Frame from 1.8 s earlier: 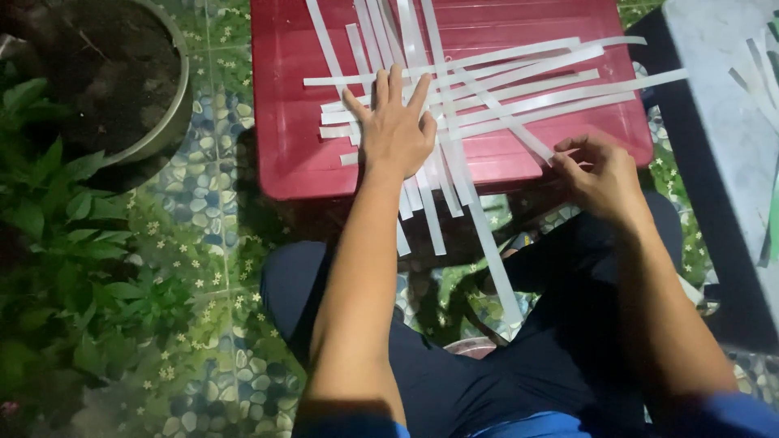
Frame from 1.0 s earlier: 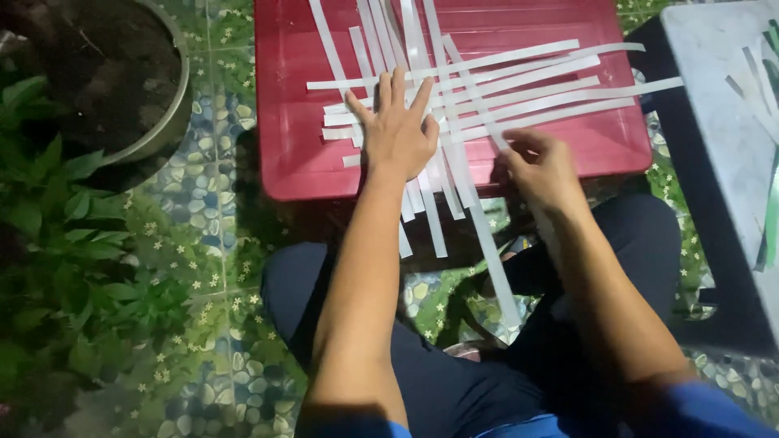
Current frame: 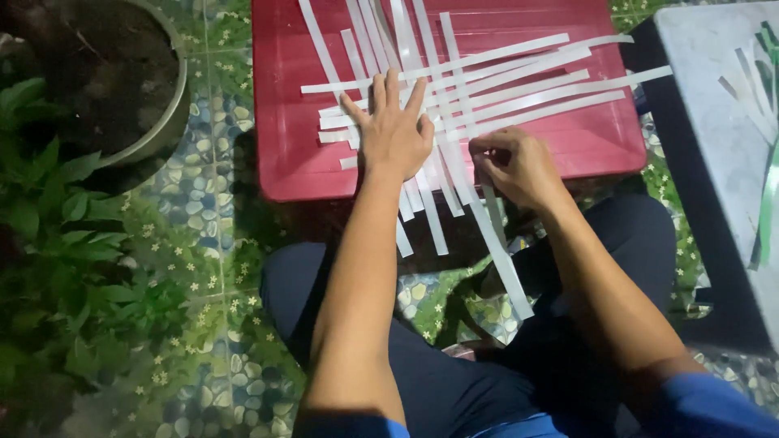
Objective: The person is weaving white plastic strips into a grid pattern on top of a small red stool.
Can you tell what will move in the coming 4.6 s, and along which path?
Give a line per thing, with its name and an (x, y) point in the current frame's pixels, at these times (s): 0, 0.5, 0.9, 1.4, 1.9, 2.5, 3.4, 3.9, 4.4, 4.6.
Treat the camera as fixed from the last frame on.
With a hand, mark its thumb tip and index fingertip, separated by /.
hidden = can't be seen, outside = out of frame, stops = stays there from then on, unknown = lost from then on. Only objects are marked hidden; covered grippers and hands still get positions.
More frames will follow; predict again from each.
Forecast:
woven grid of white plastic strips: (419, 112) (419, 112) (419, 112) (419, 112) (419, 112) (419, 112) (408, 104) (399, 95) (394, 105) (394, 105)
white plastic strip: (481, 156) (480, 155) (476, 158) (469, 152) (464, 152) (456, 155) (457, 153) stops
left hand: (427, 116)/(424, 76) (428, 115)/(425, 76) (428, 116)/(423, 75) (425, 116)/(424, 76) (425, 117)/(422, 74) (417, 115)/(413, 76) (402, 103)/(389, 65) (377, 29)/outside (316, 86)/(294, 62) (320, 102)/(302, 75)
right hand: (477, 157)/(470, 147) (499, 137)/(479, 59) (484, 130)/(458, 59) (473, 129)/(445, 57) (468, 133)/(437, 59) (447, 140)/(429, 65) (410, 86)/(408, 68) (391, 108)/(380, 48) (347, 182)/(306, 76) (341, 181)/(298, 74)

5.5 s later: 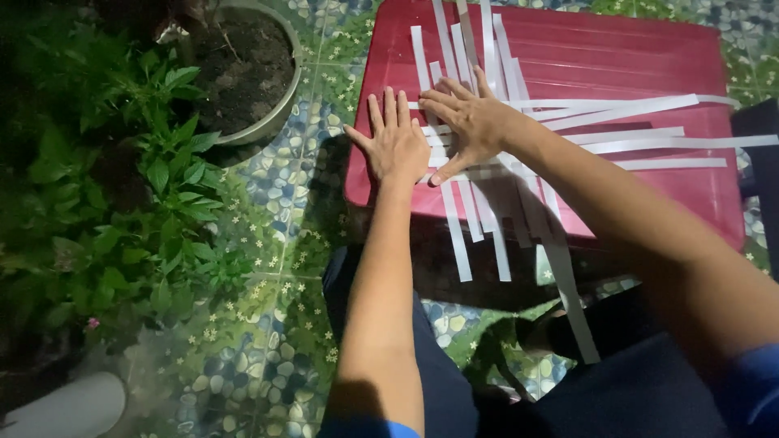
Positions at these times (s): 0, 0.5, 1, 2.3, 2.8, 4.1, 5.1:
white plastic strip: (540, 190) (540, 190) (540, 190) (551, 194) (558, 195) (549, 191) (548, 194)
left hand: (415, 121)/(401, 89) (417, 127)/(404, 91) (434, 115)/(424, 90) (438, 115)/(431, 86) (439, 117)/(431, 86) (441, 116)/(430, 92) (443, 114)/(441, 120)
right hand: (435, 183)/(416, 98) (437, 182)/(426, 99) (445, 189)/(433, 97) (525, 189)/(502, 101) (552, 183)/(535, 100) stops

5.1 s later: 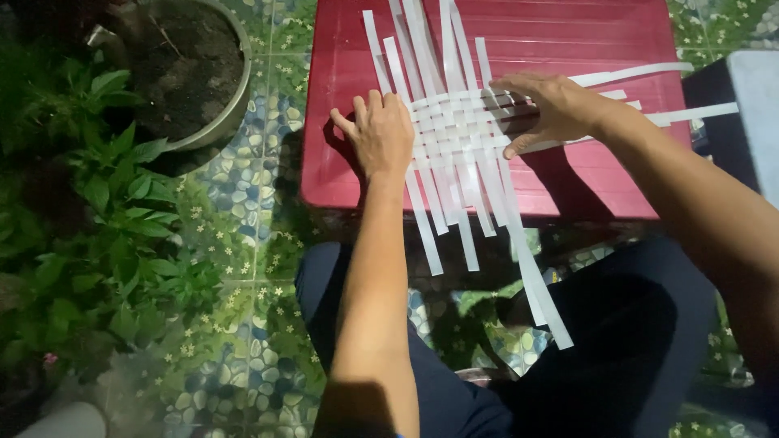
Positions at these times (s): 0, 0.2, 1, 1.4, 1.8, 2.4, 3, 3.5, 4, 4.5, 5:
left hand: (395, 103)/(394, 109) (392, 104)/(392, 108) (389, 110)/(386, 106) (391, 114)/(381, 94) (390, 116)/(384, 90) (375, 118)/(388, 90) (359, 104)/(369, 80) (383, 93)/(362, 76) (382, 102)/(364, 75) (387, 106)/(370, 76) (389, 109)/(371, 76)
right hand: (515, 160)/(492, 80) (513, 159)/(492, 81) (475, 162)/(460, 86) (446, 172)/(425, 91) (444, 174)/(429, 90) (443, 173)/(431, 88) (383, 195)/(374, 93) (396, 195)/(380, 91) (397, 196)/(388, 85) (406, 195)/(393, 88) (409, 194)/(395, 90)

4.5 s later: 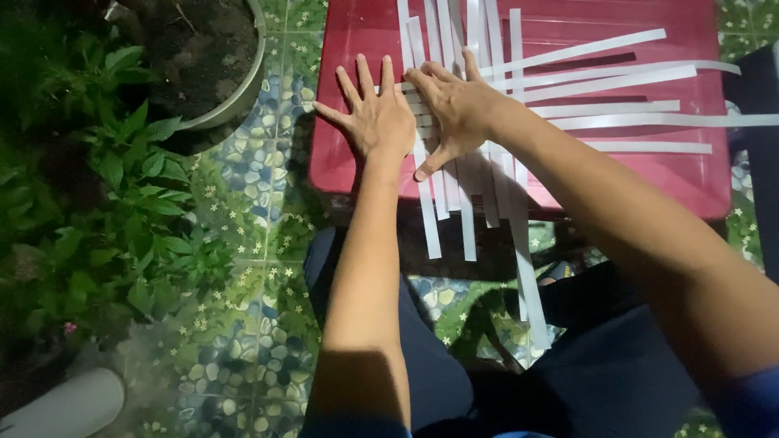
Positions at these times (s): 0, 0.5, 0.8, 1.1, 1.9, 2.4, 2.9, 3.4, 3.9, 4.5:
left hand: (401, 89)/(385, 56) (403, 92)/(386, 56) (405, 92)/(389, 58) (411, 96)/(402, 46) (418, 82)/(404, 53) (419, 84)/(404, 52) (421, 86)/(404, 52) stops
right hand: (417, 183)/(408, 70) (420, 182)/(410, 72) (420, 184)/(412, 72) (423, 183)/(412, 74) (443, 167)/(433, 65) (447, 166)/(436, 78) (457, 161)/(438, 72) (458, 160)/(441, 75) (482, 148)/(463, 71) (471, 150)/(453, 73)

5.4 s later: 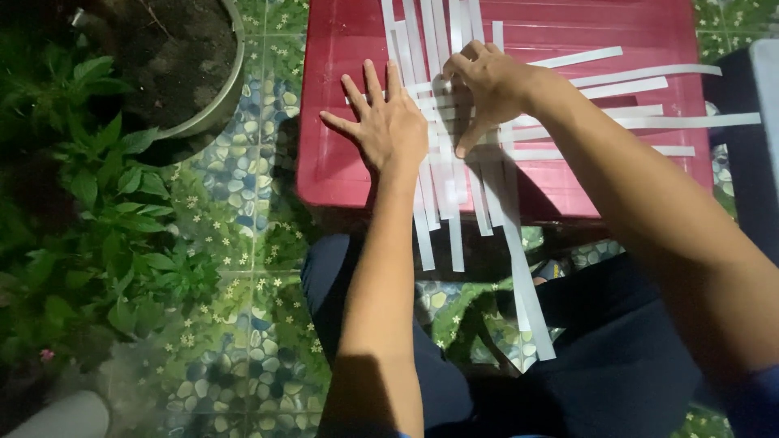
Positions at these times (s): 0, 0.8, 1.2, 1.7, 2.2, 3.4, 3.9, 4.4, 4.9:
left hand: (406, 98)/(389, 61) (397, 96)/(391, 91) (403, 104)/(395, 82) (404, 111)/(394, 63) (405, 103)/(403, 83) stops
right hand: (461, 159)/(446, 75) (460, 157)/(444, 84) (461, 157)/(448, 84) (462, 160)/(450, 88) (461, 159)/(447, 91) (462, 160)/(458, 143) (458, 161)/(462, 91) (462, 161)/(460, 100) (462, 163)/(464, 98)

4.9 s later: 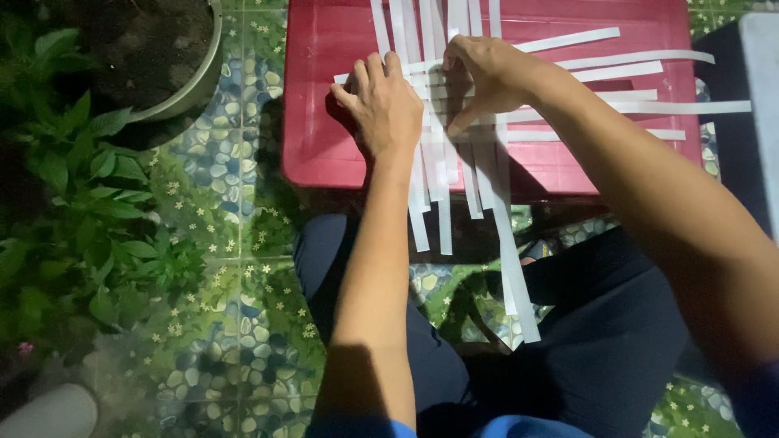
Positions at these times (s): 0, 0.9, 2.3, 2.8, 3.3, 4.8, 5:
left hand: (395, 84)/(392, 58) (397, 83)/(401, 60) (394, 81)/(394, 59) (397, 81)/(395, 59) (396, 82)/(397, 61) (399, 83)/(385, 32) (402, 82)/(386, 26)
right hand: (453, 138)/(454, 70) (452, 138)/(452, 46) (451, 140)/(439, 52) (456, 138)/(442, 39) (514, 151)/(494, 60) (498, 148)/(492, 26) (500, 147)/(487, 33)

